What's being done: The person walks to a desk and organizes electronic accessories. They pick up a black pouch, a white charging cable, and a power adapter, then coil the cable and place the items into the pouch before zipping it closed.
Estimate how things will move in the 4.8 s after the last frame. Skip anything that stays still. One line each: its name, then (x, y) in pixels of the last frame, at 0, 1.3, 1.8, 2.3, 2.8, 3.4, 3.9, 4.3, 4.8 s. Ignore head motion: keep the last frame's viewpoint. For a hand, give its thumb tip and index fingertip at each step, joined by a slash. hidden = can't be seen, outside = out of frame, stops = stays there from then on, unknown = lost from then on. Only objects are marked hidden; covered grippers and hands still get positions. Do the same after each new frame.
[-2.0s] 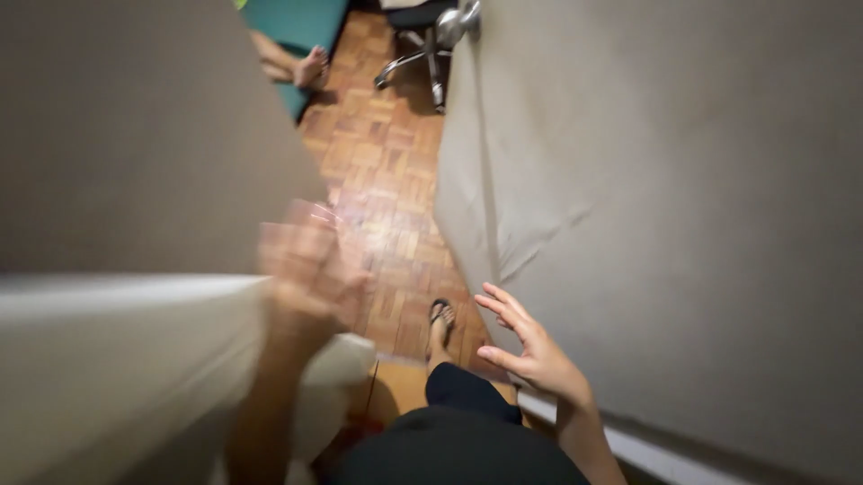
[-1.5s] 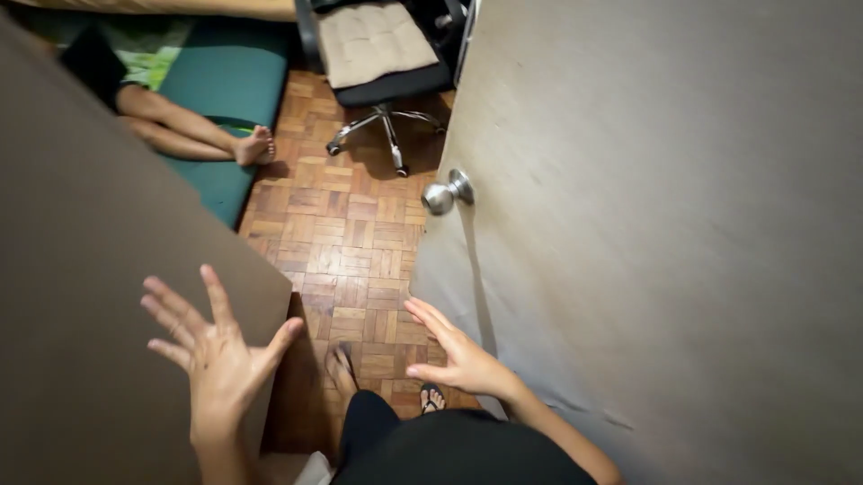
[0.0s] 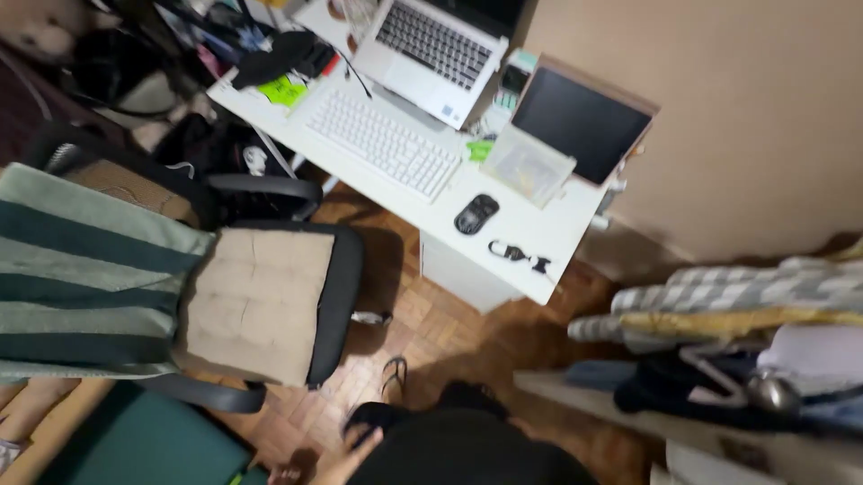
translucent flat pouch: (527, 166) (527, 166) (518, 159) (534, 163) (558, 148) (470, 128) (350, 78) (337, 70) (348, 51)
small green packet: (480, 150) (480, 150) (480, 150) (497, 153) (495, 161) (487, 163) stops
left hand: (375, 422)/(358, 413) (422, 199)/(406, 146) (446, 168)/(450, 139) (478, 157)/(486, 139) (486, 173)/(477, 156) (439, 104)/(434, 82) (312, 43)/(320, 49) (296, 148)/(284, 129) (290, 195)/(275, 168)
right hand: (495, 416)/(505, 395) (488, 166)/(488, 160) (524, 155)/(541, 128) (546, 157)/(547, 151) (578, 121)/(583, 117) (479, 93)/(482, 90) (367, 42)/(371, 36) (353, 46)/(351, 44) (364, 33)/(360, 28)

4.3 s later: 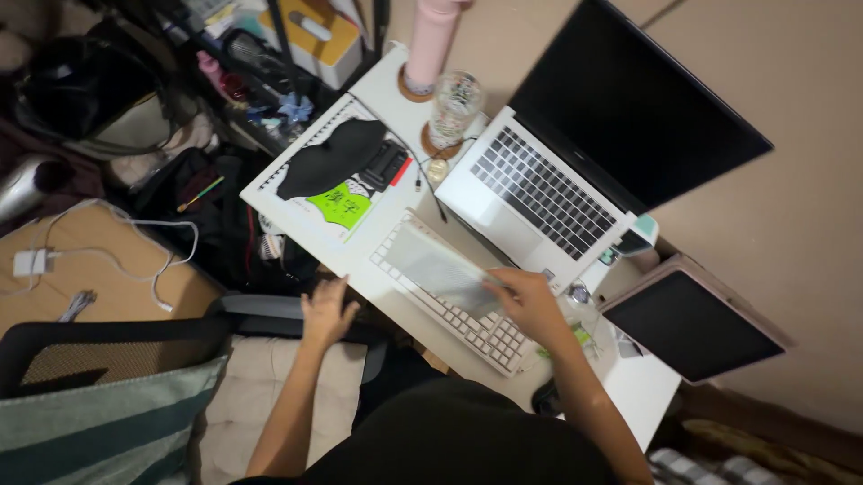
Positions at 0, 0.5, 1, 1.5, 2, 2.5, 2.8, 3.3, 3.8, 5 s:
translucent flat pouch: (442, 271) (457, 251) (495, 275) (459, 245) (398, 192) (211, 51) (240, 30) (308, 28) (320, 50) (320, 50)
office chair with beige cushion: (276, 407) (262, 421) (273, 418) (278, 391) stops
left hand: (357, 305)/(343, 279) (338, 346)/(319, 306) (330, 320)/(318, 310) (435, 255)/(420, 191) (365, 173)/(365, 171) (176, 68)/(169, 57) (230, 43)/(220, 21) (296, 22)/(308, 25) (305, 71)/(296, 61) (291, 69)/(276, 75)
right hand: (488, 287)/(482, 276) (503, 272)/(497, 259) (554, 296)/(546, 281) (499, 261)/(497, 251) (436, 208)/(438, 190) (479, 216)/(480, 195) (476, 232)/(476, 215) (456, 232)/(454, 220) (440, 229)/(437, 219) (458, 259)/(455, 250)

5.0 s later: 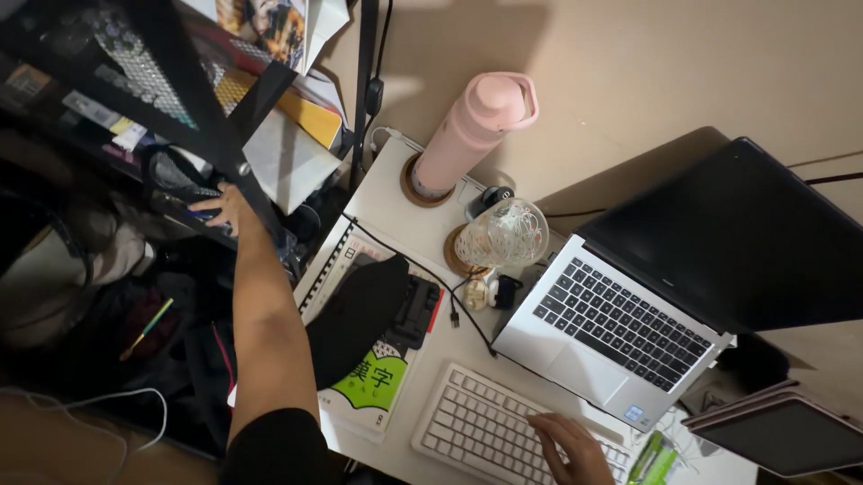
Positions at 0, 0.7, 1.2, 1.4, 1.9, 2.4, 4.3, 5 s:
black mesh zip pouch: (189, 179) (190, 187) (152, 194) (64, 201) (158, 397) outside outside outside
left hand: (243, 175)/(223, 183) (234, 187)/(212, 195) (185, 192)/(163, 191) (114, 190)/(69, 188) (205, 423)/(199, 417) outside outside (451, 471)/(449, 456)
right hand: (539, 434)/(531, 419) (512, 428)/(500, 412) (513, 444)/(504, 429) (520, 456)/(510, 439) outside outside/(567, 476) outside/(666, 483) outside/(609, 481)

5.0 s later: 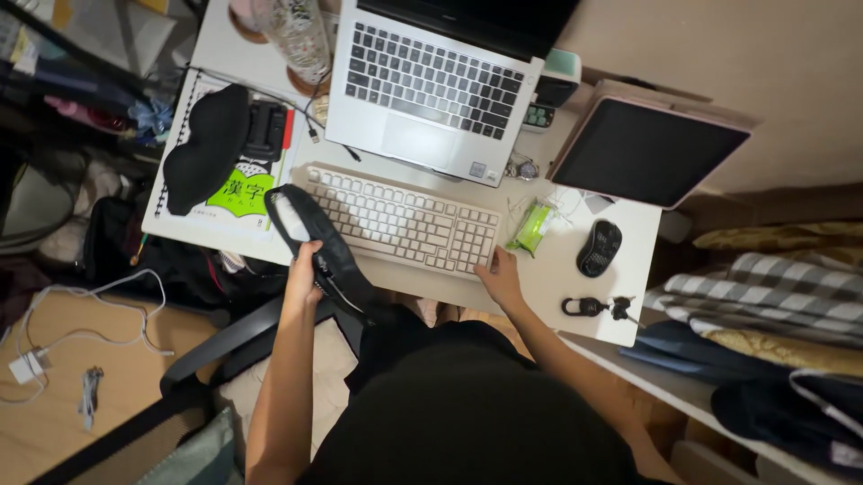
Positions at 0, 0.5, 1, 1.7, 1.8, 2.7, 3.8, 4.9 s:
black mesh zip pouch: (324, 256) (313, 239) (407, 275) (467, 271) (474, 264) (507, 260) (522, 262) (522, 262)
white earphone cable: (564, 209) (564, 209) (564, 209) (542, 209) (543, 211) (625, 178) (657, 146) (552, 193)
small green packet: (533, 226) (533, 226) (534, 222) (568, 262) stops
white keyboard: (398, 222) (385, 208) stops
left hand: (316, 243)/(321, 238) (303, 226)/(309, 222) (411, 274)/(408, 248) (476, 263)/(468, 249) (477, 262)/(467, 247) (513, 241)/(486, 209) (572, 157)/(562, 166) (620, 171)/(607, 172)
right hand: (475, 266)/(489, 245) (466, 250)/(479, 224) (511, 248)/(531, 214) (525, 237)/(530, 224) (526, 234)/(531, 228) (659, 179)/(661, 190) outside (639, 237)/(636, 233)

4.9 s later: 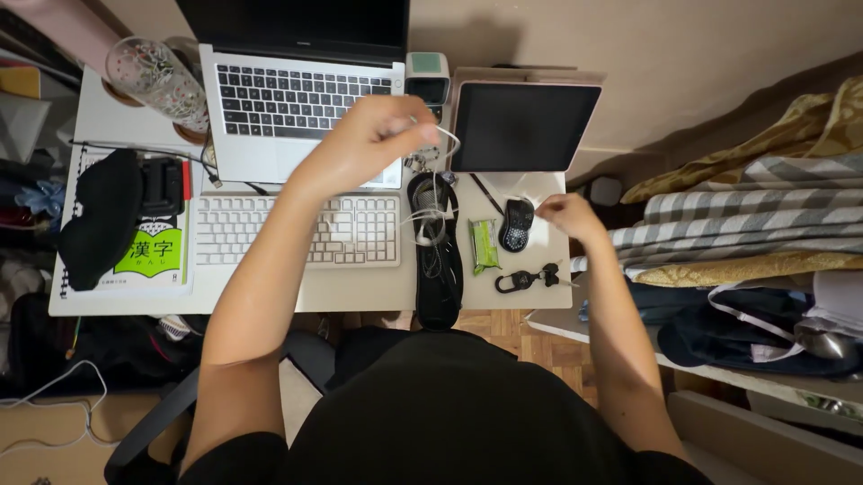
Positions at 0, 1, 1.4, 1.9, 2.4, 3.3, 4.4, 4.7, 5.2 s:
white earphone cable: (442, 182) (535, 105) (539, 172) (414, 220) (343, 184) (348, 185) (414, 267) (394, 245) (360, 206)
left hand: (435, 138)/(430, 142) (353, 178)/(352, 181) (296, 216)/(296, 218) (402, 237)/(400, 251) (307, 156)/(331, 154) (316, 158)/(338, 143) (408, 256)/(412, 277) (372, 247)/(380, 273) (310, 180)/(325, 193)
right hand: (537, 204)/(536, 202) (698, 203)/(687, 203) (679, 195)/(672, 189) (478, 245)/(467, 193) (392, 251)/(384, 256) (384, 271)/(381, 266) (437, 262)/(428, 260) (428, 215)/(419, 217) (386, 226)/(378, 230)

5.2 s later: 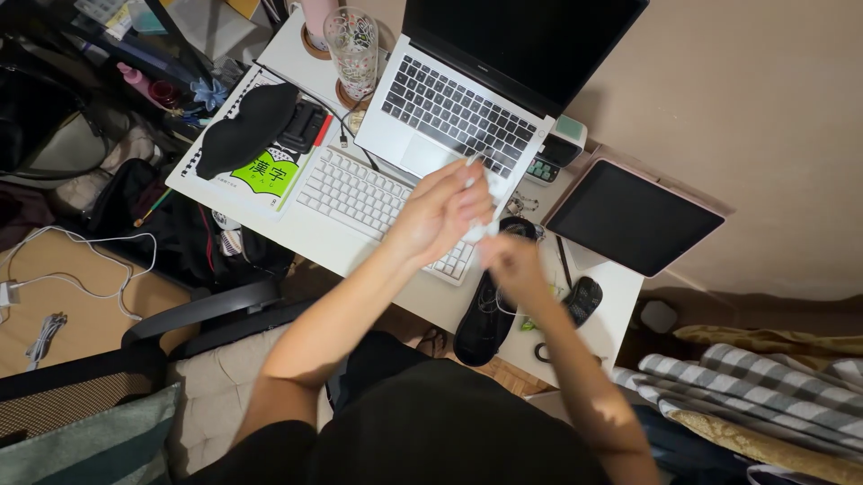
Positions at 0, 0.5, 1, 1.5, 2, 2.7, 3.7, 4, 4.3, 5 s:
white earphone cable: (483, 216) (527, 268) (513, 184) (462, 155) (497, 208) (522, 231) (502, 239) (509, 241) (522, 230) (487, 223)
left hand: (469, 175)/(476, 191) (522, 253)/(511, 273) (526, 226)/(516, 208) (445, 158)/(494, 131) (475, 180)/(479, 214) (499, 191)/(502, 222) (510, 205)/(519, 247) (520, 218)/(528, 238) (523, 221)/(535, 237) (478, 203)/(455, 228)
right hand: (489, 243)/(481, 243) (556, 275)/(540, 278) (485, 281)/(474, 274) (472, 247)/(460, 245) (514, 215)/(504, 220) (552, 259)/(528, 204) (534, 230)/(532, 224) (539, 230)/(533, 206) (564, 221)/(560, 213) (666, 256)/(661, 253)

